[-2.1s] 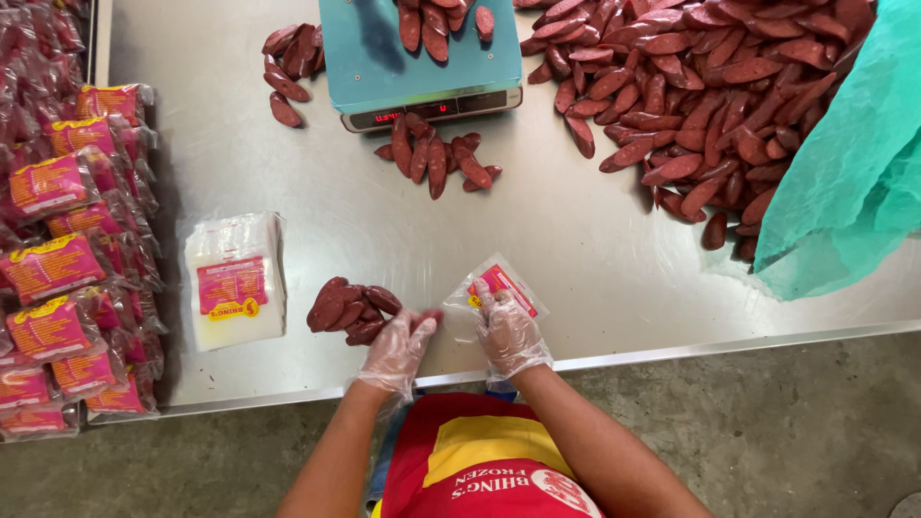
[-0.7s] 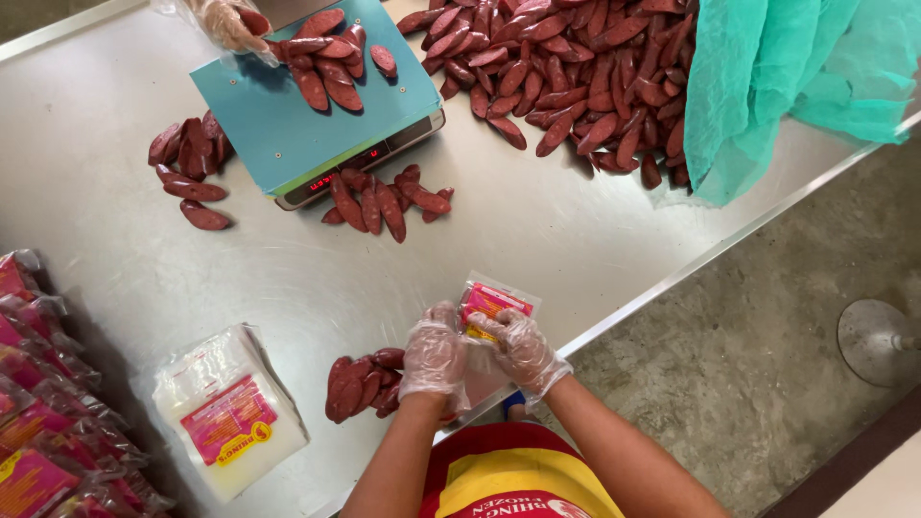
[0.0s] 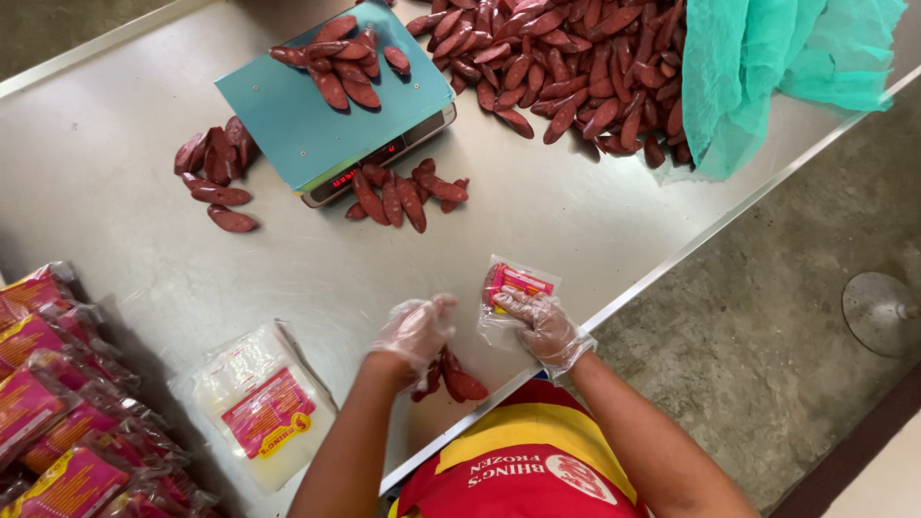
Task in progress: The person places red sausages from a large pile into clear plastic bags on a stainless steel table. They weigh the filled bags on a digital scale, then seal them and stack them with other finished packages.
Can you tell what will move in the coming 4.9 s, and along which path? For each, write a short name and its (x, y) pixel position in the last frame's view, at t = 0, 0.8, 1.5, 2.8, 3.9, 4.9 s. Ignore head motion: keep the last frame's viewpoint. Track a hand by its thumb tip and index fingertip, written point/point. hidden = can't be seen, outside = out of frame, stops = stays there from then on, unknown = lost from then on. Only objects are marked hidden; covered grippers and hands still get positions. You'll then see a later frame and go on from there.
red sausage slice: (465, 383) (492, 362) hidden hidden hidden hidden
red sausage slice: hidden (430, 384) (430, 384) (478, 352) hidden hidden
left hand: (412, 375)/(442, 327) (496, 369)/(501, 361) (499, 315)/(497, 313) (496, 362)/(488, 358) (508, 332)/(511, 324) (394, 400)/(367, 371)
right hand: (520, 326)/(498, 300) (512, 322)/(500, 294) (516, 327)/(502, 307) (530, 332)/(509, 300) (526, 355)/(503, 325) (540, 304)/(533, 305)

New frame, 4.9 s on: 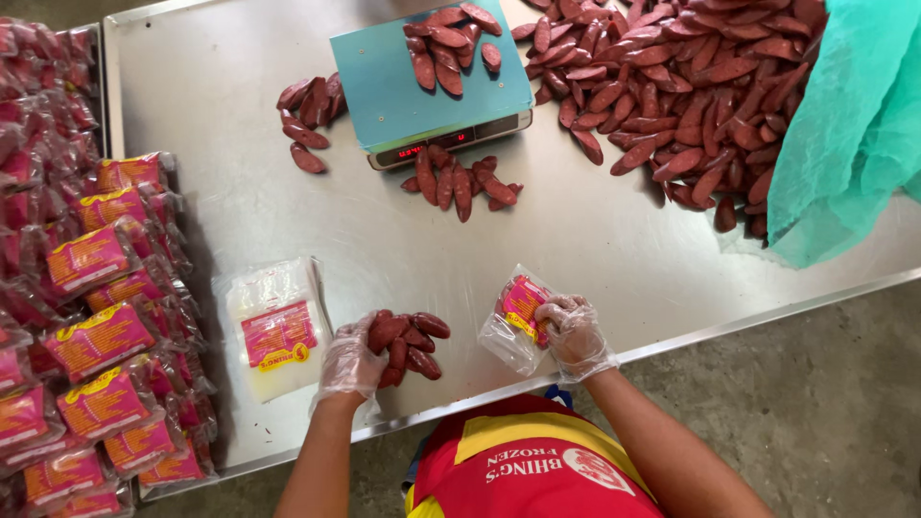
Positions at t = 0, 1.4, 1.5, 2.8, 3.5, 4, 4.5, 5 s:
red sausage slice: (430, 325) (430, 325) (430, 325) (440, 330) (457, 343) hidden hidden hidden
red sausage slice: (423, 364) (423, 364) (423, 364) (423, 364) (423, 364) (423, 364) (436, 364) (467, 353)
left hand: (384, 349)/(372, 316) (518, 359)/(513, 354) (518, 357)/(520, 348) (437, 339)/(444, 316) (446, 345)/(437, 346) (502, 332)/(501, 318) (428, 377)/(446, 366) (462, 353)/(458, 345)
right hand: (548, 322)/(540, 319) (523, 297)/(506, 290) (519, 310)/(500, 305) (489, 354)/(493, 318) (505, 342)/(504, 318) (507, 345)/(502, 322) (511, 344)/(509, 309) (511, 338)/(502, 311)

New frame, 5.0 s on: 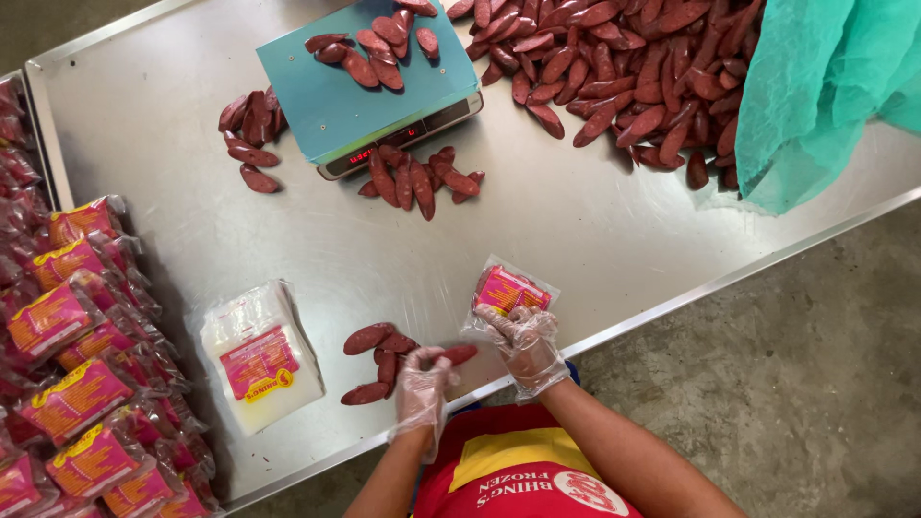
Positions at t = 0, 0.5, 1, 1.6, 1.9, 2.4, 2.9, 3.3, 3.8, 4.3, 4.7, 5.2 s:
red sausage slice: (368, 338) (368, 338) (368, 338) (384, 318) (481, 359) hidden hidden hidden hidden hidden hidden hidden
red sausage slice: (399, 344) (399, 344) (399, 344) (399, 344) (399, 344) (399, 344) (399, 344) (432, 342) (434, 320) hidden hidden hidden
red sausage slice: hidden (405, 364) (405, 364) (405, 364) (405, 364) (405, 364) (405, 364) (405, 364) (405, 364) (405, 364) (405, 364) (386, 353)
left hand: (448, 357)/(443, 349) (483, 325)/(474, 322) (414, 342)/(413, 327) (370, 330)/(372, 317) (462, 371)/(472, 346) (510, 346)/(506, 339) (393, 335)/(408, 308) (415, 342)/(435, 319) (410, 339)/(427, 305) (490, 340)/(498, 331) (510, 330)/(514, 325) (386, 363)/(388, 343)
right hand: (493, 335)/(479, 310) (491, 341)/(480, 316) (491, 336)/(480, 316) (503, 338)/(501, 300) (503, 340)/(502, 317) (497, 338)/(492, 316) (500, 334)/(508, 305) (496, 333)/(500, 309) (494, 336)/(493, 316) (501, 337)/(496, 315) (505, 335)/(498, 318) (499, 337)/(505, 309)

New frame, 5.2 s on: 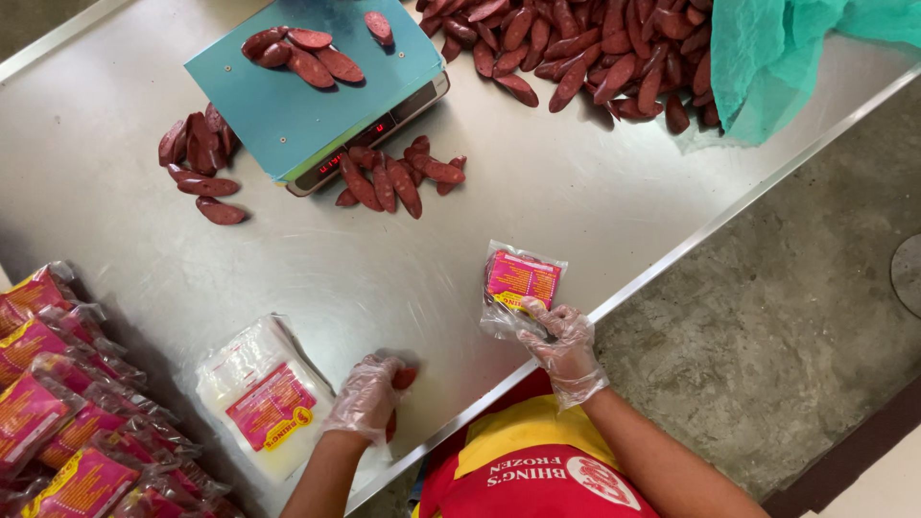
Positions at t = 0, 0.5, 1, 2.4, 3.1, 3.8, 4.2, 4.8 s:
red sausage slice: (401, 377) (485, 347) hidden hidden hidden hidden hidden hidden
red sausage slice: (404, 392) (404, 392) (404, 392) (508, 335) hidden hidden hidden hidden
red sausage slice: (390, 424) (390, 424) (390, 424) (390, 424) (390, 440) (506, 344) hidden hidden
left hand: (408, 389)/(405, 367) (500, 357)/(499, 339) (520, 323)/(523, 315) (510, 336)/(519, 327) (378, 434)/(398, 403) (503, 363)/(504, 339) (514, 327)/(511, 324) (494, 311)/(490, 283)

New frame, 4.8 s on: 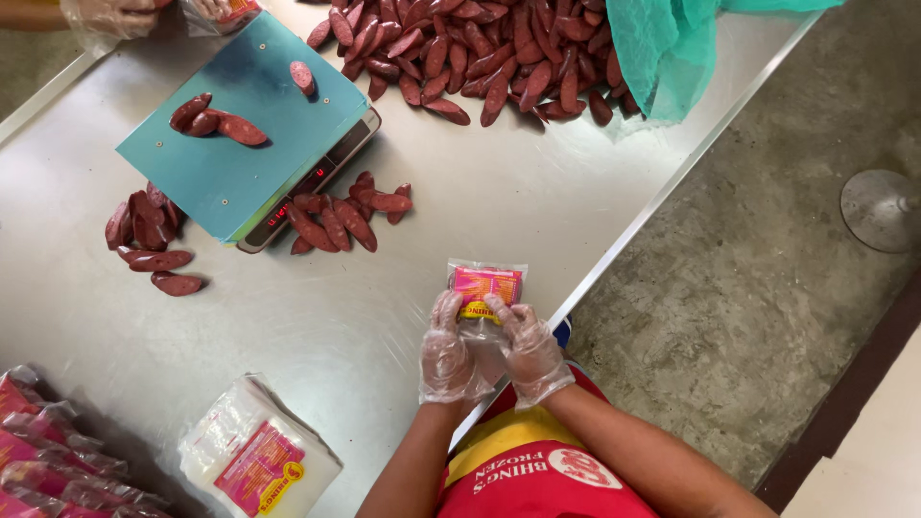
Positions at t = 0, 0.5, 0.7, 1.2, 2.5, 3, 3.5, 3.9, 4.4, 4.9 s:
clear bag with pink label: (484, 295) (500, 335) (484, 347) (508, 350) (462, 367) (486, 346) (385, 420) outside hidden hidden
bunch of red sausage slices: (148, 237) (148, 237) (148, 237) (148, 237) (148, 237) (148, 237) (148, 237) (148, 237) (148, 237) (117, 201)
left hand: (471, 322)/(462, 294) (500, 351)/(485, 341) (493, 331)/(497, 343) (467, 384)/(442, 304) (442, 345)/(448, 347) (471, 351)/(469, 333) (404, 435)/(378, 406) outside (68, 437)/(59, 420) (188, 194)/(168, 168)
right hand: (505, 335)/(490, 298) (520, 313)/(502, 288) (535, 302)/(536, 273) (518, 309)/(487, 322) (471, 345)/(467, 340) (477, 309)/(473, 290) (466, 367)/(455, 358) (471, 372)/(461, 361) (452, 344)/(438, 327) (418, 343)/(407, 325)

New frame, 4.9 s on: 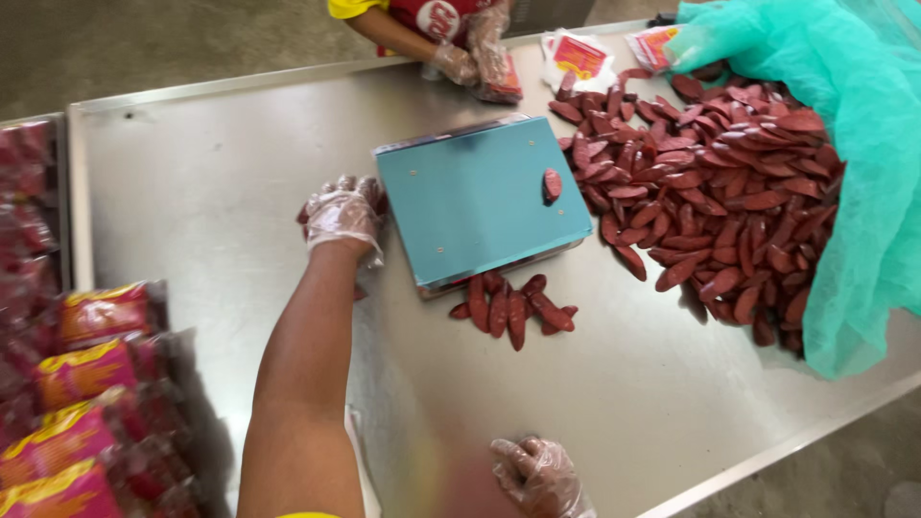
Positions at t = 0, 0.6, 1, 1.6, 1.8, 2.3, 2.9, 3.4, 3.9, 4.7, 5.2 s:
clear bag with pink label: outside outside outside outside outside outside (506, 507) (565, 486) (551, 458) (589, 476) (618, 471)
bunch of red sausage slices: (340, 219) (345, 291) (487, 513) outside stops
left hand: (376, 227)/(370, 195) (353, 271)/(335, 261) (494, 437)/(472, 413) outside outside outside outside outside/(554, 483) (521, 467)/(531, 451) (545, 511)/(545, 490) (502, 513)/(499, 495)
right hand: (501, 469)/(499, 445) (504, 471)/(500, 449) (534, 475)/(526, 457) (545, 488)/(537, 464) (542, 455)/(531, 434) outside outside/(476, 508) (553, 497)/(553, 457) (569, 474)/(572, 431) (552, 480)/(551, 467) (604, 495)/(595, 458)

